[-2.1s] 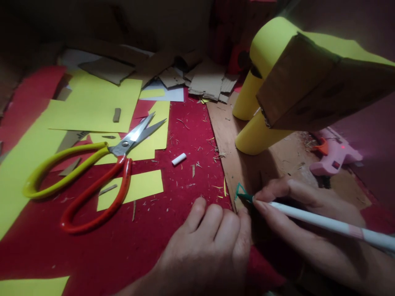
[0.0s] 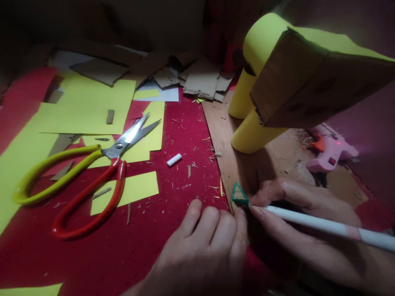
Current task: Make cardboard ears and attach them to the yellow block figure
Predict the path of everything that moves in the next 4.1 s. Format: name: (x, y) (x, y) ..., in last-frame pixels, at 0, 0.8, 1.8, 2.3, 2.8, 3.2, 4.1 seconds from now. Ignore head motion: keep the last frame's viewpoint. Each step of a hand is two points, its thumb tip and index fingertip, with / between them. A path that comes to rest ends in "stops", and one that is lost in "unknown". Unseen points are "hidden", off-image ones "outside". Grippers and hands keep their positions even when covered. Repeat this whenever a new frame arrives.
white marker with green tip: (318, 224) (320, 222) (326, 227) (359, 283) (355, 214) (324, 194) (320, 201)
left hand: (234, 236)/(239, 211) (235, 238)/(239, 212) (242, 249)/(239, 225) (245, 260)/(262, 235) (285, 280)/(266, 240) (288, 288)/(266, 236) (269, 262)/(262, 243)
right hand: (257, 204)/(257, 216) (259, 203)/(261, 219) (266, 205)/(268, 209) (267, 228)/(270, 229) (268, 199)/(272, 201) (259, 198)/(267, 202) (254, 200)/(263, 209)

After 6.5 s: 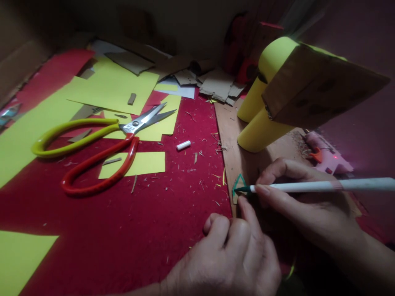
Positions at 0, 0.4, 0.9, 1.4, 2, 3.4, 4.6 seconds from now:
white marker with green tip: (315, 187) (314, 192) (313, 185) (314, 194) (309, 195) (333, 195) (322, 205)
left hand: (251, 243)/(255, 231) (256, 248)/(255, 232) (254, 251)/(256, 230) (255, 249)/(251, 237) (252, 250)/(253, 235) (228, 182)/(242, 188) (233, 182)/(240, 188)
right hand: (254, 185)/(263, 193) (255, 191)/(263, 199) (258, 186)/(267, 194) (259, 191)/(268, 198) (254, 194)/(264, 204) (264, 194)/(273, 203) (257, 201)/(268, 211)

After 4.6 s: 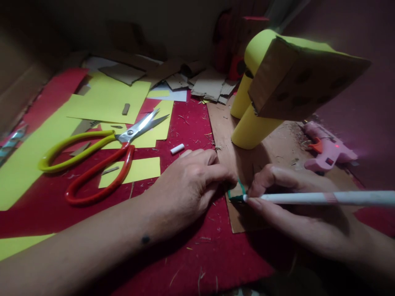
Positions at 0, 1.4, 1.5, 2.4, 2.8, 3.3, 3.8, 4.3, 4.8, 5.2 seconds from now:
white marker with green tip: (314, 198) (310, 199) (310, 196) (308, 196) (308, 186) (307, 187) (307, 191) (305, 189) (305, 193) (303, 198)
left hand: (227, 181)/(236, 186) (236, 182)/(237, 186) stops

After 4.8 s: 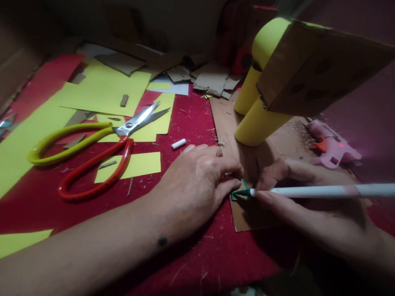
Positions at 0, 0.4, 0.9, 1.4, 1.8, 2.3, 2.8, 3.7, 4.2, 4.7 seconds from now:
right hand: (256, 190)/(268, 199) (254, 195)/(265, 205) (258, 186)/(271, 197) (258, 185)/(263, 191) (257, 186)/(264, 195) (258, 190)/(270, 199) (258, 184)/(265, 193) (258, 188)/(270, 197) (258, 186)/(269, 194) (255, 190)/(267, 200)

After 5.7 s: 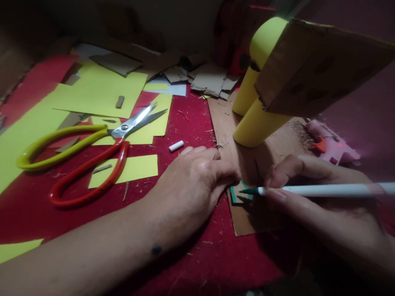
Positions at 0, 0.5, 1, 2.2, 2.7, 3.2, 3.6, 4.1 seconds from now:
white marker with green tip: (320, 191) (328, 187) (328, 179) (340, 170) (345, 159) (342, 177) (333, 190) (335, 192)
left hand: (234, 179)/(238, 189) (230, 176)/(242, 184) (228, 173)/(237, 178) (259, 243)/(250, 211) unknown
right hand: (264, 191)/(276, 198) (265, 183)/(276, 192) (260, 177)/(267, 183) (266, 171)/(274, 175) (271, 159)/(280, 167) (266, 179)/(278, 186) (262, 189)/(271, 198) (266, 190)/(277, 202)

